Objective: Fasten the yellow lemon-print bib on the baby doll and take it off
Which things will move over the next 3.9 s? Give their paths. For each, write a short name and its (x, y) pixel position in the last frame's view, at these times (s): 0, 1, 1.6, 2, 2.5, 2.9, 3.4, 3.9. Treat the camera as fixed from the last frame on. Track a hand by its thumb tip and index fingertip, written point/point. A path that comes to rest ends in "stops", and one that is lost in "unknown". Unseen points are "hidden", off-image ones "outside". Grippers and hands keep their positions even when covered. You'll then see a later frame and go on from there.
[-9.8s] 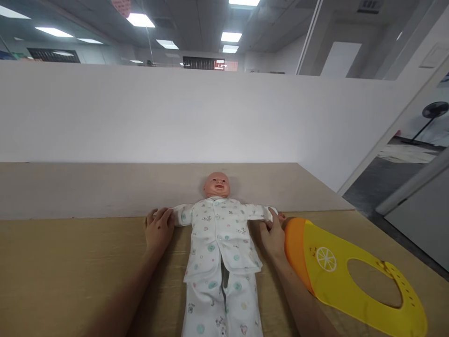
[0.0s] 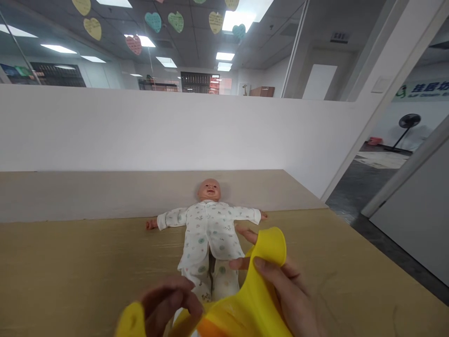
yellow lemon-print bib: (246, 320) (226, 304) (215, 218) (209, 215) (210, 217) (211, 222) stops
left hand: (172, 288)/(187, 287) (174, 267)/(184, 277) (195, 183)/(197, 192) (198, 190)/(197, 196) (199, 192)/(206, 194) (199, 196)/(204, 192) (201, 197)/(203, 192) (200, 201)/(199, 191)
right hand: (256, 260)/(248, 231) (270, 243)/(256, 228) (232, 171)/(229, 173) (226, 185)/(227, 189) (223, 191)/(221, 193) (217, 193)/(216, 193) (214, 196)/(212, 195) (214, 195)/(213, 195)

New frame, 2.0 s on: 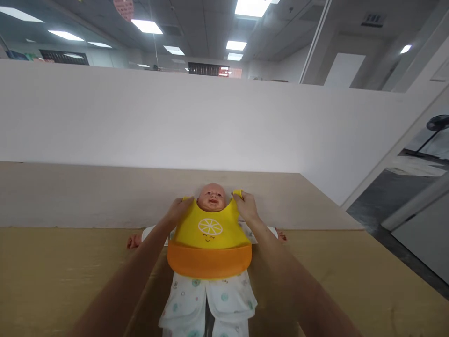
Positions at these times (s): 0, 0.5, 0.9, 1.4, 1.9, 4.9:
yellow lemon-print bib: (210, 234) (211, 235) (211, 242) (211, 243) (212, 244) (216, 246)
left hand: (196, 200)/(195, 207) (198, 201)/(207, 203) (198, 206)/(205, 200) (200, 208)/(204, 200) (199, 213)/(199, 197) (200, 203)/(196, 209)
right hand: (233, 195)/(233, 200) (229, 201)/(226, 203) (221, 203)/(219, 202) (217, 207)/(214, 205) (217, 206)/(216, 205) (218, 202)/(217, 202)

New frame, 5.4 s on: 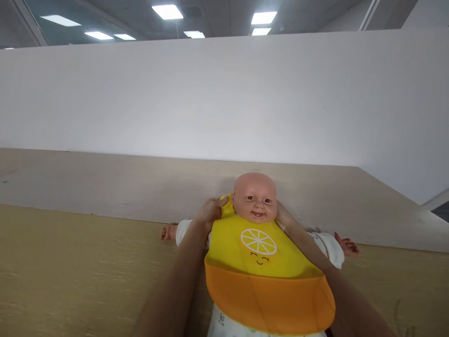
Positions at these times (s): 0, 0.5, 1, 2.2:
left hand: (232, 199)/(233, 203) (229, 198)/(236, 199) (230, 199)/(235, 200) (230, 211)/(219, 217)

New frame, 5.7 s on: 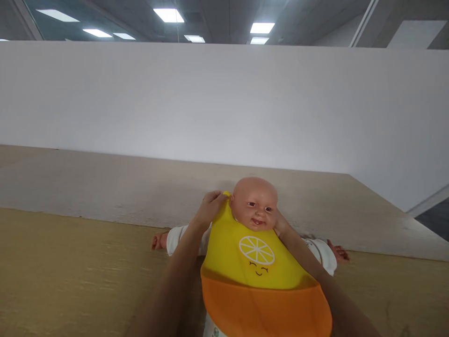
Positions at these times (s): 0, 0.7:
left hand: (228, 199)/(225, 205) (230, 200)/(231, 193)
right hand: (256, 205)/(254, 206) (262, 201)/(256, 191)

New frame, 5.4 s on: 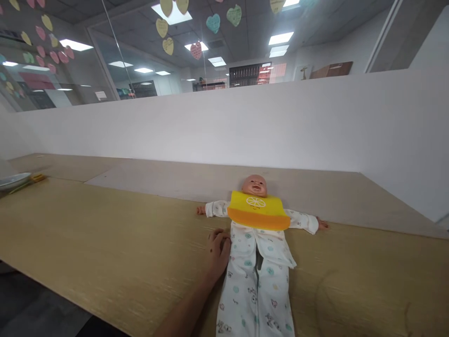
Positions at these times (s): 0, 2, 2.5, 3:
left hand: (226, 241)/(230, 242) (224, 268)/(222, 255) outside/(239, 333) outside/(233, 333)

